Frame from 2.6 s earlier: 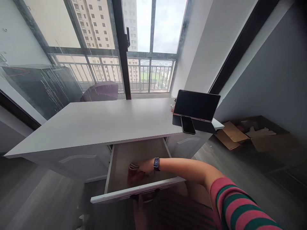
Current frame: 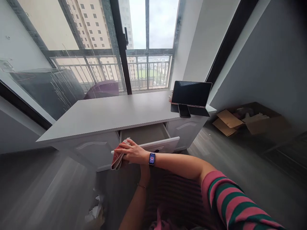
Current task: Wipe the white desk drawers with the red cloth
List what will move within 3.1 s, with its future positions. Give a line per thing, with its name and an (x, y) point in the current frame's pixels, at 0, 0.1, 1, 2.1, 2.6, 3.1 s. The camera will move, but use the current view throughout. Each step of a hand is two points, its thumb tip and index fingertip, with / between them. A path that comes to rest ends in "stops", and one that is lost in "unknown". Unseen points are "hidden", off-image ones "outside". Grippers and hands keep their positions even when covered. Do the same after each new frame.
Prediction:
red and white cloth: (119, 157) (121, 155) (163, 144) (155, 157) (123, 154) (152, 145)
right hand: (124, 158)/(123, 160) (127, 157)/(125, 158) (164, 147)/(161, 147) (147, 155)/(151, 152) (128, 152)/(131, 153) (152, 144)/(148, 142)

